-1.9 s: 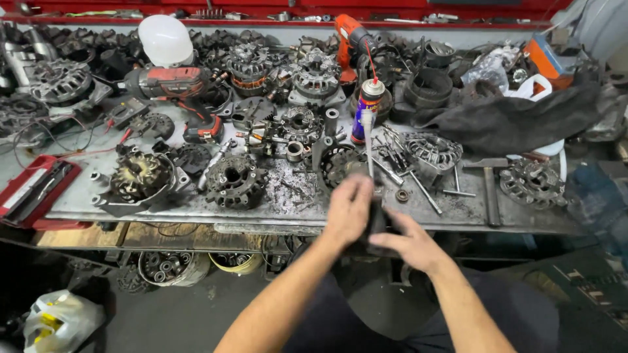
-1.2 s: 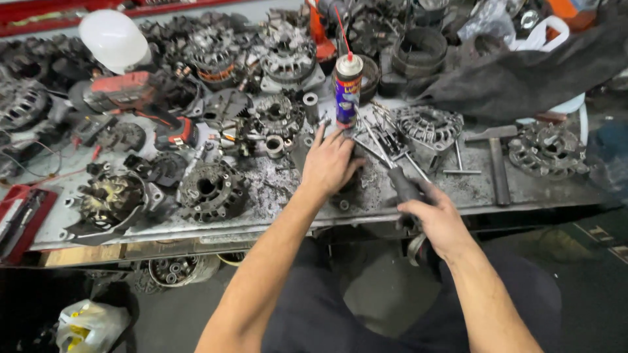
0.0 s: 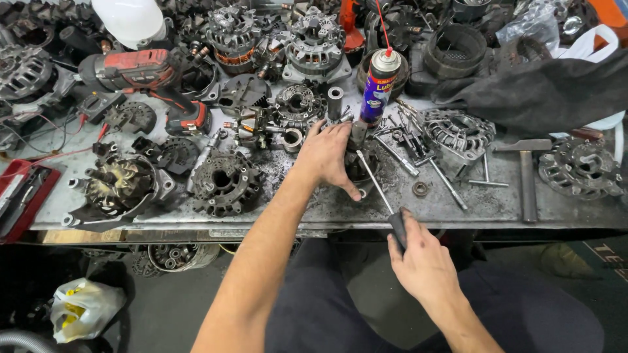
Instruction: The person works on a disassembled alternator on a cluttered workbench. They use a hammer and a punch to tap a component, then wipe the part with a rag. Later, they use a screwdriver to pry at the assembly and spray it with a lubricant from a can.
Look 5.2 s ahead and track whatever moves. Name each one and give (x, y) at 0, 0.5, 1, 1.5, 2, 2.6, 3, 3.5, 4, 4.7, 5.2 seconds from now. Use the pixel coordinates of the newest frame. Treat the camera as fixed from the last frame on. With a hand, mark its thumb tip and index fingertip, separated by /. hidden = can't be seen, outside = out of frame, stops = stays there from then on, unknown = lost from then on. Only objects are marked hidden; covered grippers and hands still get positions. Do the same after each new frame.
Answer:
left hand: (355, 204)/(346, 124) (362, 186)/(351, 128) (362, 177)/(351, 131) (367, 174)/(348, 137) (366, 174)/(348, 128) (367, 175)/(349, 140) (368, 175)/(347, 130) (365, 176)/(353, 136) (362, 176)/(342, 138) (364, 174)/(341, 137) (361, 171)/(345, 133)
right hand: (393, 240)/(407, 213) (392, 240)/(406, 217) (392, 241)/(400, 235) (394, 238)/(411, 226) (391, 238)/(400, 237) (393, 241)/(399, 235) (402, 240)/(408, 233) (394, 235)/(401, 236) (380, 237)/(398, 239) (378, 235)/(394, 237) (378, 234)/(388, 231)

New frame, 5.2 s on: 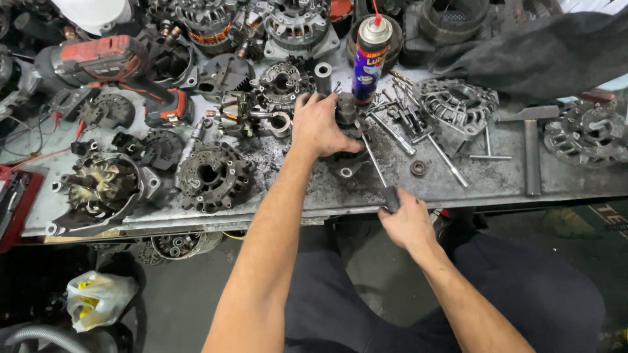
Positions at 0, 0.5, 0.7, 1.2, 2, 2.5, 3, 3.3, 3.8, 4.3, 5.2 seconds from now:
black-handled screwdriver: (386, 186) (385, 185) (385, 186) (387, 183) (386, 182) (376, 189) (383, 190) (380, 187) (379, 186) (379, 180) (415, 163)
small dark brush holder: (345, 109) (345, 109) (345, 109) (345, 109) (345, 109) (345, 109) (345, 109) (345, 109) (345, 109) (351, 93) (315, 87)
left hand: (356, 148)/(338, 108) (355, 148)/(335, 104) (357, 149)/(337, 103) (351, 149)/(331, 107) (353, 146)/(336, 105) (351, 147)/(339, 106) (351, 147)/(338, 101) (353, 148)/(341, 92) (351, 147)/(337, 92) (353, 149)/(345, 88) (324, 90)/(313, 68)
right hand: (377, 211)/(387, 208) (379, 209)/(386, 206) (380, 210)/(384, 206) (388, 212)/(394, 213) (377, 211)/(385, 212) (370, 211)/(378, 212) (376, 214)/(389, 220) (373, 211)/(386, 217) (376, 210)/(387, 214) (373, 206)/(386, 205) (407, 190)/(425, 194)

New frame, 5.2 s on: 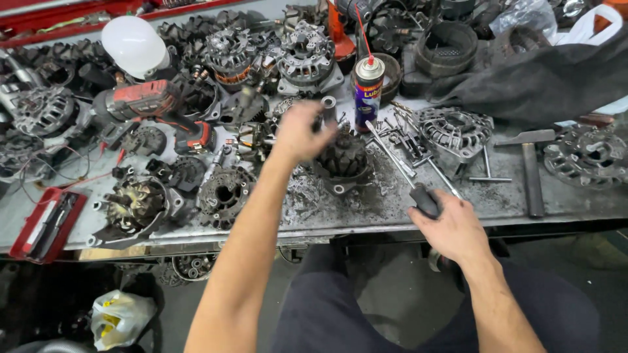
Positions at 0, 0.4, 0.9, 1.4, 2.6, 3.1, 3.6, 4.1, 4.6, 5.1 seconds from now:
black-handled screwdriver: (412, 186) (414, 189) (419, 189) (426, 170) (397, 146) stops
dark alternator housing with rotor: (341, 160) (341, 160) (341, 160) (341, 160) (328, 175) (362, 179) (379, 189) (356, 179) (359, 180) (367, 181)
small dark brush holder: (320, 120) (341, 128) (342, 128) (335, 127) hidden (312, 148) stops
left hand: (329, 122)/(320, 103) (350, 146)/(344, 122) (357, 141)/(344, 123) (342, 140)/(337, 118) (318, 176)/(303, 156) (343, 193)/(340, 154) (357, 195)/(363, 160) (344, 183)/(342, 150) (349, 189)/(347, 153) (359, 188)/(355, 153)
right hand: (405, 211)/(424, 216) (408, 213)/(425, 217) (414, 214)/(430, 217) (421, 197)/(438, 194) (351, 180)/(359, 145) (355, 192)/(372, 178) (394, 197)/(377, 220) (385, 212)/(393, 191) (384, 202)/(394, 191) (389, 203)/(399, 191)

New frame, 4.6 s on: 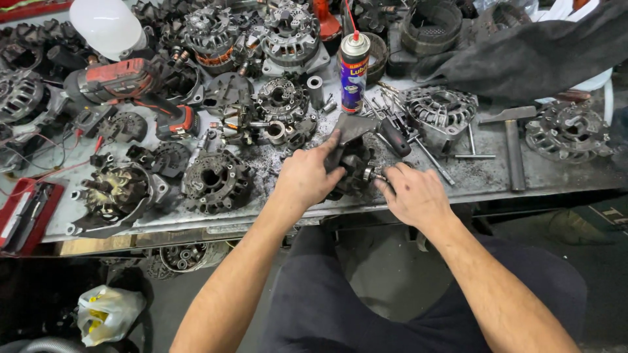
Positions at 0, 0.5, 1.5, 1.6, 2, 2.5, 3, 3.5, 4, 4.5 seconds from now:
dark alternator housing with rotor: (351, 163) (359, 163) (360, 161) (362, 159) (364, 165) (351, 158) (353, 161) (361, 148) (349, 148) (349, 147)
left hand: (342, 171)/(338, 135) (352, 170)/(346, 135) (349, 166)/(344, 132) (346, 164)/(343, 133) (355, 170)/(350, 136) (342, 165)/(337, 132) (358, 169)/(342, 134) (365, 147)/(337, 131) (361, 140)/(327, 120) (362, 155)/(335, 128)
right hand: (377, 184)/(386, 174) (382, 185)/(391, 173) (367, 195)/(386, 155) (364, 177)/(384, 172) (384, 168)/(384, 184) (366, 176)/(377, 172) (379, 176)/(390, 162) (366, 193)/(393, 139) (354, 186)/(361, 137) (376, 143)/(390, 104)

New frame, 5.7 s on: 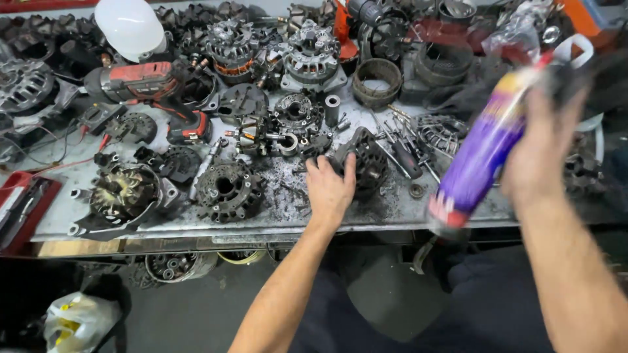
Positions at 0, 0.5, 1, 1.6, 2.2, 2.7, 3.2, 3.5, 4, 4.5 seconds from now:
purple lubricant spray can: (486, 152) (513, 259) (450, 250) (454, 240) (453, 234) (456, 248) (452, 254) (449, 252) (449, 257) (448, 238)
left hand: (352, 155)/(329, 164) (359, 137)/(352, 139) (346, 136)/(355, 149) stops
right hand: (568, 90)/(596, 82) (503, 228)/(555, 191) (424, 222)/(450, 183) (429, 214)/(454, 173) (430, 208)/(452, 168) (433, 220)/(454, 179) (427, 225)/(445, 185) (426, 226)/(446, 187) (422, 232)/(442, 192) (422, 215)/(442, 174)

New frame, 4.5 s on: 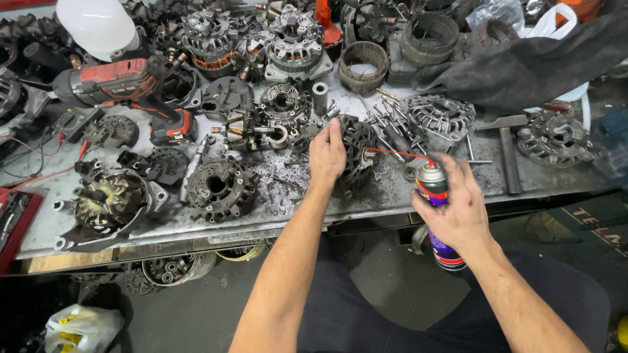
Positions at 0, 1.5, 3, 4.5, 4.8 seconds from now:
purple lubricant spray can: (442, 216) (441, 217) (449, 213) (555, 141) (532, 118)
left hand: (333, 122)/(341, 130) (333, 122)/(341, 128) (335, 123)/(340, 126) (349, 124)/(332, 125) (347, 125)/(334, 125)
right hand: (414, 194)/(431, 152) (417, 196)/(432, 154) (427, 190)/(444, 150) (550, 118)/(617, 92) (525, 102)/(579, 79)

